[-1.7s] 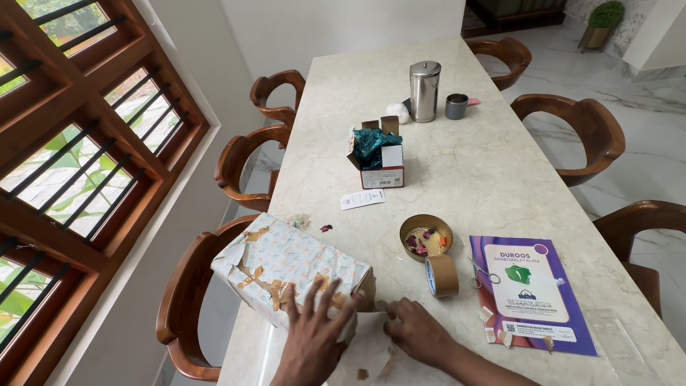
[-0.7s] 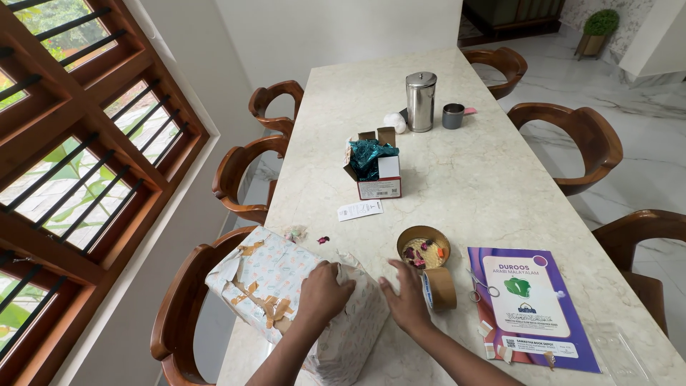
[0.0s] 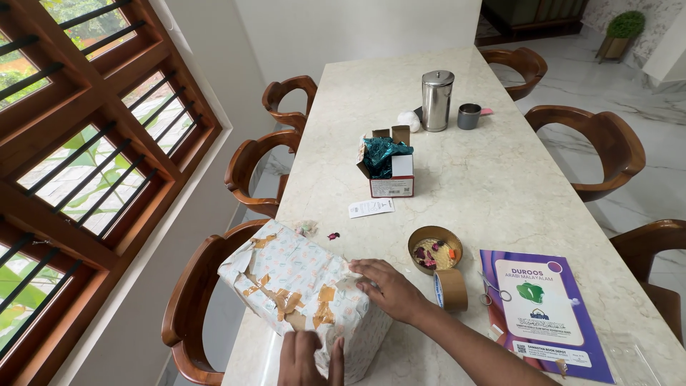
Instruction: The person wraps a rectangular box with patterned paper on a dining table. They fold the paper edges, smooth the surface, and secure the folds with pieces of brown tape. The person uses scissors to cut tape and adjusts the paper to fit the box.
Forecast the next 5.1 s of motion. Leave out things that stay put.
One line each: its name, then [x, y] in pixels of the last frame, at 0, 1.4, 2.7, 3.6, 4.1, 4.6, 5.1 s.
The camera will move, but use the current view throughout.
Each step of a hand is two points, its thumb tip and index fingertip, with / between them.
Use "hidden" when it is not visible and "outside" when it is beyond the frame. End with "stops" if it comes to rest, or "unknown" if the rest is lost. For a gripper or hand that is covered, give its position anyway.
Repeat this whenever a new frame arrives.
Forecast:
left hand: [334, 347]/[319, 343] [315, 326]/[305, 330] [329, 325]/[308, 310] [333, 329]/[295, 318] [365, 341]/[331, 311] [362, 340]/[334, 309] [304, 312]/[310, 297]
right hand: [359, 286]/[350, 270] [353, 274]/[355, 271] [358, 275]/[355, 281] [350, 295]/[342, 269] [348, 296]/[347, 280] [345, 307]/[347, 290] [345, 313]/[347, 293]

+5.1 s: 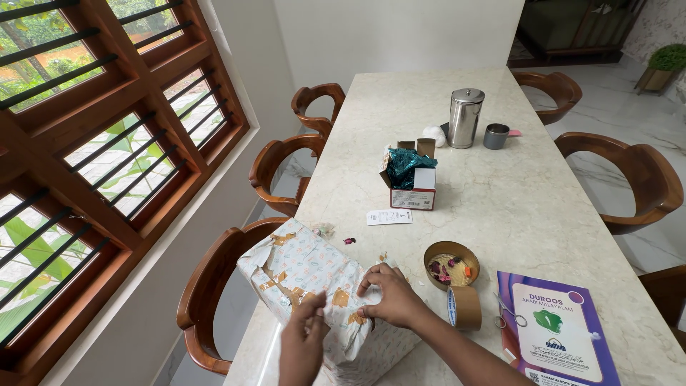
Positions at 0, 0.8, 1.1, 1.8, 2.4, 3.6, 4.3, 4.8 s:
box wrapped in patterned paper: [317, 292] [316, 291] [320, 284] [360, 224] stops
brown tape roll: [464, 308] [464, 308] [464, 308] [461, 295] [457, 294] [456, 298] stops
small metal scissors: [507, 313] [507, 313] [507, 313] [507, 313] [507, 313] [507, 313] [507, 313] [494, 306]
left hand: [321, 311]/[327, 297] [350, 323]/[357, 320] [396, 286]/[395, 285] [443, 277]/[454, 277] [442, 284]/[443, 285] [446, 289]/[441, 289] [444, 278]/[436, 280] [442, 269]/[439, 272]
right hand: [360, 317]/[363, 298] [364, 293]/[363, 286] [415, 272]/[413, 268] [450, 302]/[470, 298] [448, 299]/[454, 303] [449, 313]/[452, 306] [447, 307]/[460, 301] [487, 309]/[499, 304]

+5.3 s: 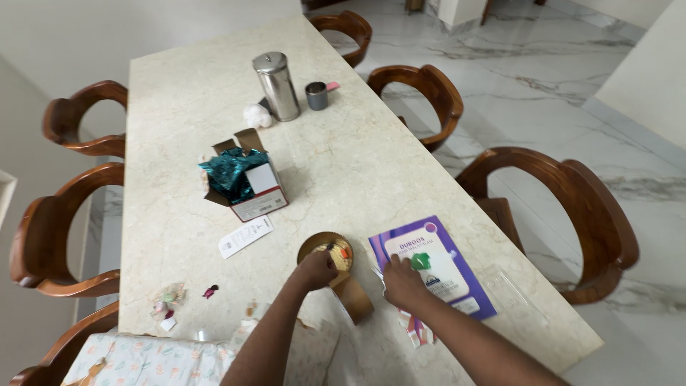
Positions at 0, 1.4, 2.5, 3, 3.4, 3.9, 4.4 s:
small metal scissors: [381, 277] [367, 263] [354, 265] [359, 259] [350, 260] [339, 253] [336, 250]
left hand: [333, 271]/[328, 271] [337, 267]/[330, 269] [335, 268]/[331, 268] [334, 271]/[332, 270] [339, 280]/[332, 266] [334, 274]/[321, 251] [330, 272]/[321, 255]
right hand: [391, 292]/[392, 275] [373, 278]/[368, 266] [366, 274]/[356, 266] [370, 273]/[362, 261] [352, 277]/[349, 257] [343, 269]/[342, 253] [342, 266]/[341, 247]

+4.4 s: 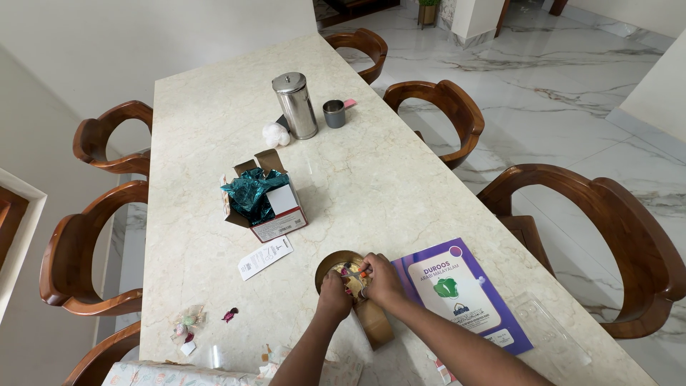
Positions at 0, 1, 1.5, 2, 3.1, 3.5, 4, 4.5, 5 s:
brown tape roll: [374, 325] [375, 348] stops
small metal scissors: [358, 276] [405, 299] [430, 311] stops
small piece of brown tape: [350, 286] [341, 272] [274, 310] outside outside outside outside outside outside
left hand: [351, 296]/[341, 277] [339, 273]/[341, 263] [269, 326]/[269, 311] outside outside outside outside outside outside
right hand: [364, 291]/[363, 271] [385, 280]/[395, 276] [271, 304]/[277, 302] outside/[206, 378] outside outside outside outside outside

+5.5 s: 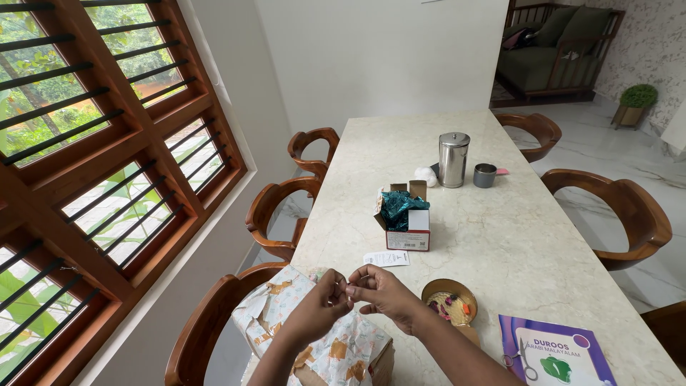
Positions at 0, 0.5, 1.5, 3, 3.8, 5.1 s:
small piece of brown tape: [347, 291] [350, 285] [342, 289] [407, 272] [366, 306] [337, 347]
left hand: [353, 302]/[345, 294] [351, 294]/[347, 290] [330, 277]/[326, 274] [389, 357]/[383, 353] [354, 347]/[345, 349] [338, 356]/[321, 332]
right hand: [349, 289]/[352, 284] [347, 285]/[352, 279] [349, 276]/[347, 280] [401, 279]/[403, 276] [366, 335]/[368, 305] [341, 352]/[344, 348]

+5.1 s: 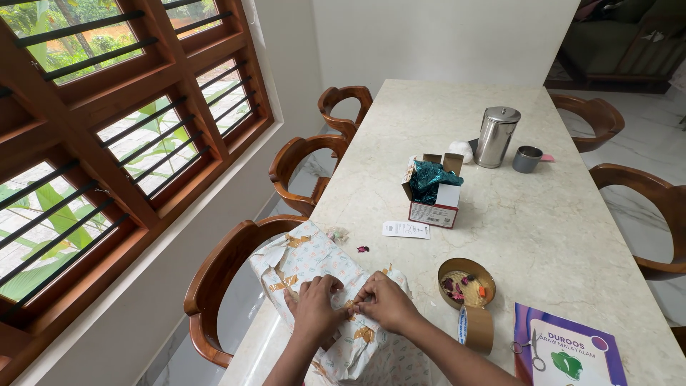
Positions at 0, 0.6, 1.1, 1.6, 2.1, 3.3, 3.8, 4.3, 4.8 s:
small piece of brown tape: [353, 307] [358, 300] [358, 298] [356, 301] [363, 295] hidden hidden hidden hidden
left hand: [353, 315]/[339, 290] [350, 318]/[340, 292] [350, 313]/[343, 295] [331, 326]/[359, 314] [296, 311]/[298, 304] [366, 302]/[354, 285] [364, 296]/[363, 291] [355, 301]/[351, 295] [351, 307]/[347, 292]
right hand: [357, 312]/[360, 309] [353, 301]/[366, 288] [353, 293]/[361, 287] [370, 305]/[362, 308] [377, 293]/[370, 288] [367, 289]/[366, 286] [376, 287]/[372, 285] [365, 295]/[367, 290] [363, 295]/[358, 282]

